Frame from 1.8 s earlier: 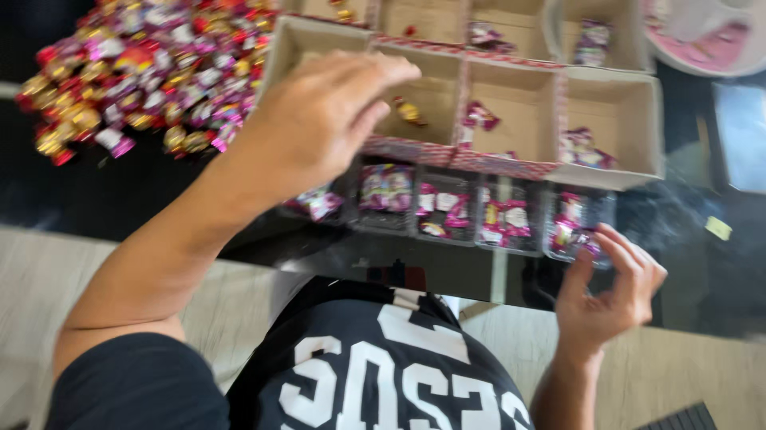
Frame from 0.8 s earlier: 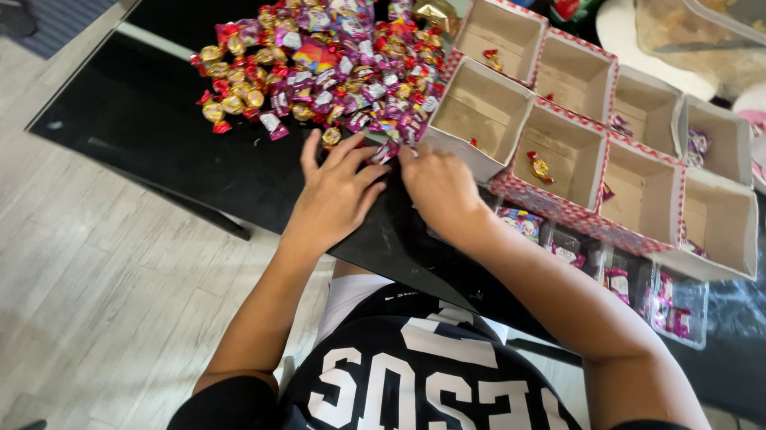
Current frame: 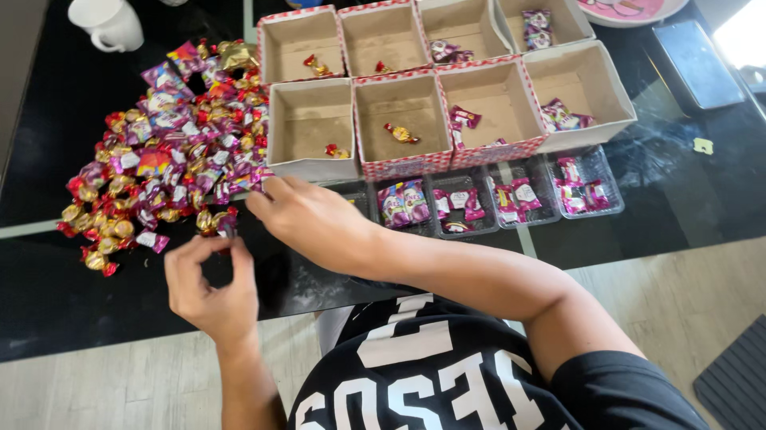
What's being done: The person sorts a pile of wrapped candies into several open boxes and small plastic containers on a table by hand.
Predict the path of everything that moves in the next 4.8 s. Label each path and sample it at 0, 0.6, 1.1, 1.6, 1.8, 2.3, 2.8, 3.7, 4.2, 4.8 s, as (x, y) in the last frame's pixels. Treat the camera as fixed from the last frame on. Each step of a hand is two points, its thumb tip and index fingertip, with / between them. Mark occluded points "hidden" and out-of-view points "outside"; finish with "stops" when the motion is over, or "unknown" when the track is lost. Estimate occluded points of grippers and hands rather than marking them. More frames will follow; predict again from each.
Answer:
small magenta candy: (226, 226) (470, 193) (453, 183) (453, 183) (453, 183) (453, 183) hidden hidden hidden hidden
small magenta candy: (256, 186) (550, 197) (614, 172) (544, 192) (515, 200) (439, 223) hidden hidden hidden hidden
small purple and white candy: hidden hidden hidden hidden hidden (246, 169) (487, 195) (478, 113) stops
left hand: (241, 236)/(228, 238) (471, 198)/(482, 173) (395, 197)/(397, 188) (214, 212)/(193, 197) (228, 206)/(223, 184) (222, 217)/(208, 196) (451, 255)/(457, 218) (187, 193)/(190, 169) (142, 190)/(133, 177) (131, 201)/(128, 189)
right hand: (285, 221)/(269, 203) (539, 194)/(551, 182) (611, 176)/(613, 166) (537, 217)/(541, 196) (476, 217)/(481, 207) (442, 233)/(441, 234) (470, 214)/(475, 213) (404, 176)/(384, 168) (235, 235)/(207, 209) (240, 204)/(209, 182)

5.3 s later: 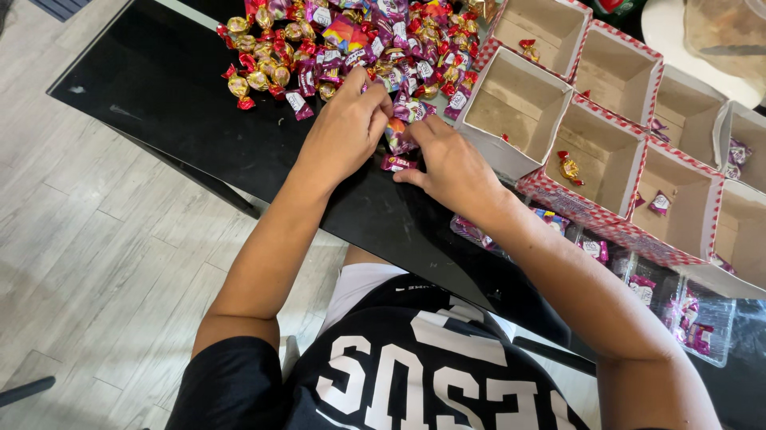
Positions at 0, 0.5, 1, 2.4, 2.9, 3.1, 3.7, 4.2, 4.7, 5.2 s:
small magenta candy: (399, 164) (404, 172) (586, 258) (714, 340) hidden hidden hidden hidden hidden hidden
small magenta candy: hidden hidden hidden hidden hidden hidden hidden (409, 169) (399, 177) (459, 195)
small purple and white candy: hidden hidden hidden hidden hidden hidden hidden hidden (415, 84) (479, 196)
left hand: (384, 110)/(384, 110) (402, 126)/(396, 110) (417, 122)/(410, 113) (440, 161)/(447, 106) (435, 137)/(435, 136) (435, 156)/(439, 143) (440, 186)/(449, 158) (406, 185)/(407, 174) (395, 178)/(395, 158) (463, 200)/(465, 189)
right hand: (398, 178)/(411, 137) (418, 181)/(423, 165) (586, 268)/(600, 257) (725, 346)/(728, 351) (732, 350)/(732, 343) (732, 346)/(728, 339) (673, 285)/(670, 285) (428, 102)/(432, 92) (411, 90)/(430, 74) (500, 217)/(494, 190)

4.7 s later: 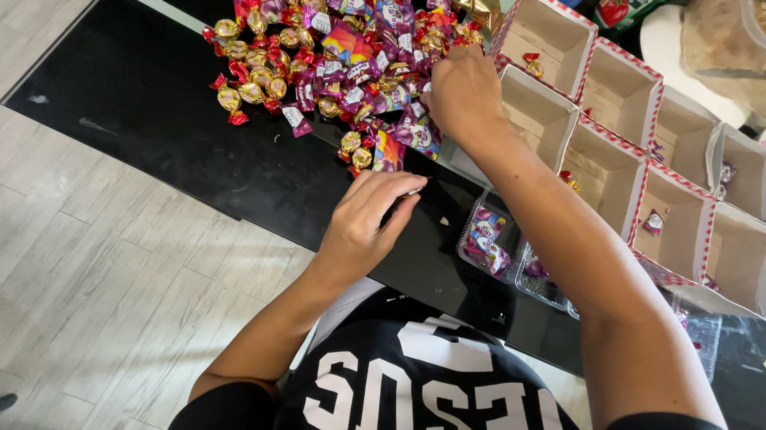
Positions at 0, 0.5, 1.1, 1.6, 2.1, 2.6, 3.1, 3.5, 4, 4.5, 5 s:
small magenta candy: (414, 191) (475, 213) (666, 269) (647, 245) stops
small purple and white candy: (427, 91) (493, 216) (700, 366) (695, 358) stops
purple and blue candy packet: (418, 135) (418, 135) (418, 135) (418, 135) (418, 135) (418, 135) (418, 135) (416, 145) (467, 206) outside outside
purple and orange candy packet: (388, 150) (388, 150) (388, 150) (388, 150) (388, 150) (388, 150) (388, 150) (401, 164) (403, 168) (471, 152) (635, 177)
left hand: (416, 197)/(419, 178) (488, 224)/(493, 215) (720, 295)/(745, 292) (698, 257)/outside (556, 216)/(571, 135) (400, 195)/(403, 153) (408, 209)/(409, 166) (418, 214)/(421, 173) (421, 202)/(427, 171) (519, 164)/(517, 146) outside
right hand: (424, 97)/(444, 82) (525, 242)/(521, 215) (711, 370)/(746, 368) (731, 370)/(748, 357) (738, 366)/(747, 361) (553, 260)/(561, 235) (505, 257)/(519, 242) (425, 184)/(430, 145) (500, 236)/(504, 211) outside outside

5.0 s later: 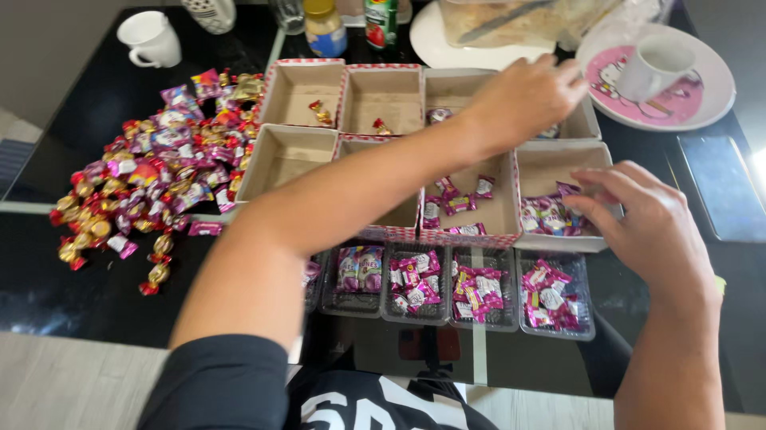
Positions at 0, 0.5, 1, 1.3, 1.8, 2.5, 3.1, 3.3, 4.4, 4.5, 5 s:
purple and blue candy packet: (571, 203) (562, 190) stops
purple and orange candy packet: (364, 162) (510, 112) (510, 112) (510, 112) (510, 112) (510, 112) (510, 112) hidden hidden hidden hidden
purple and orange candy packet: hidden hidden hidden hidden hidden hidden (241, 99) (364, 78) hidden hidden hidden
dark purple wrapped candy: hidden hidden hidden hidden hidden (174, 193) (292, 119) (434, 91) hidden hidden hidden
left hand: (552, 105)/(565, 88) (455, 122)/(459, 27) unknown
right hand: (571, 201)/(578, 172) (573, 191)/(577, 177) (419, 199)/(402, 177) (182, 253)/(146, 232) (161, 211)/(140, 199) (198, 192)/(198, 185) (313, 133)/(297, 113) (438, 103)/(443, 85) (308, 191)/(275, 162) (248, 211)/(213, 187) (181, 258)/(148, 238)

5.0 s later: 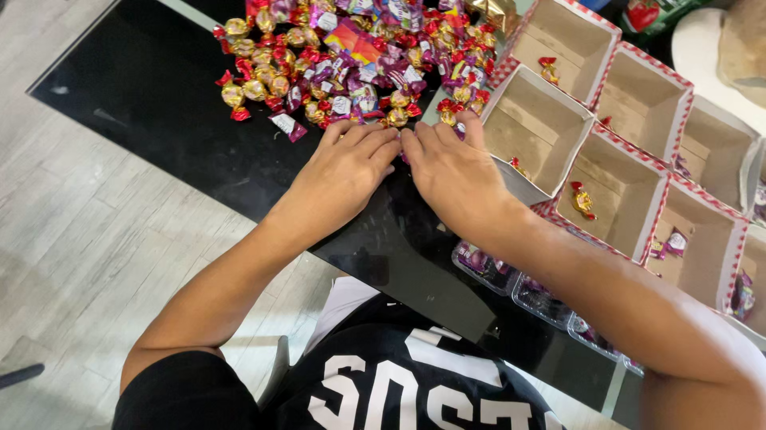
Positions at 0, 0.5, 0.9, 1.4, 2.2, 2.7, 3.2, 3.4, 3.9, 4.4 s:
purple candy with white label: (288, 127) (288, 127) (288, 127) (288, 127) (288, 127) (303, 122) (299, 131) (298, 135) (602, 256) hidden
small magenta candy: hidden (399, 162) (426, 187) (616, 305) hidden hidden hidden hidden hidden hidden
small magenta candy: hidden hidden hidden hidden hidden hidden hidden hidden outside (764, 353)
left hand: (387, 174)/(399, 144) (395, 166)/(401, 154) (449, 210)/(456, 195) (635, 334)/(663, 322) (482, 228)/(510, 221) (285, 140)/(274, 110) (321, 133)/(323, 124) (347, 135)/(352, 124) (633, 283)/(699, 287) outside
right hand: (429, 167)/(409, 131) (427, 155)/(423, 149) (517, 193)/(502, 166) (721, 359)/(732, 370) (689, 330)/(693, 334) (401, 186)/(373, 162) (363, 106)/(357, 89) (411, 129)/(404, 100) outside outside

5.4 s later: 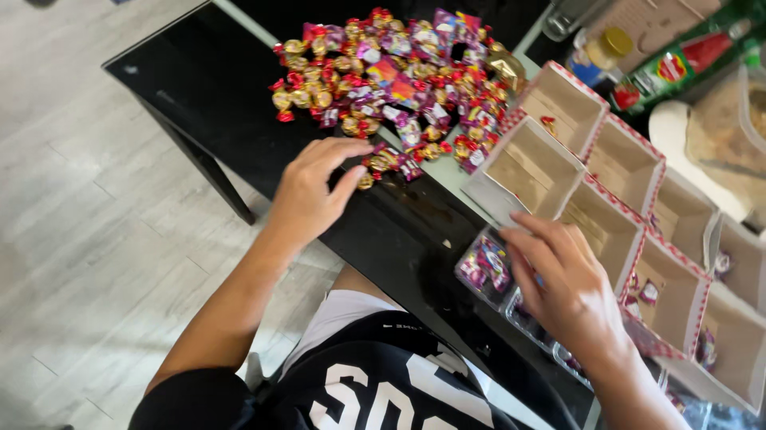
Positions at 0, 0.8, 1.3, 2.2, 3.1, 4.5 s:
small purple and white candy: hidden hidden hidden (541, 247) (636, 362) hidden
small purple and white candy: hidden hidden (441, 117) (548, 118) (687, 361) hidden
left hand: (362, 170)/(366, 149) (369, 142)/(388, 123) (388, 121)/(397, 111) (528, 249)/(534, 244) (609, 371)/(643, 376) (372, 193)/(377, 168)
right hand: (513, 255)/(508, 231) (441, 116)/(435, 114) (452, 123)/(441, 105) (548, 156)/(551, 141) (688, 389)/(699, 371) (503, 225)/(495, 208)

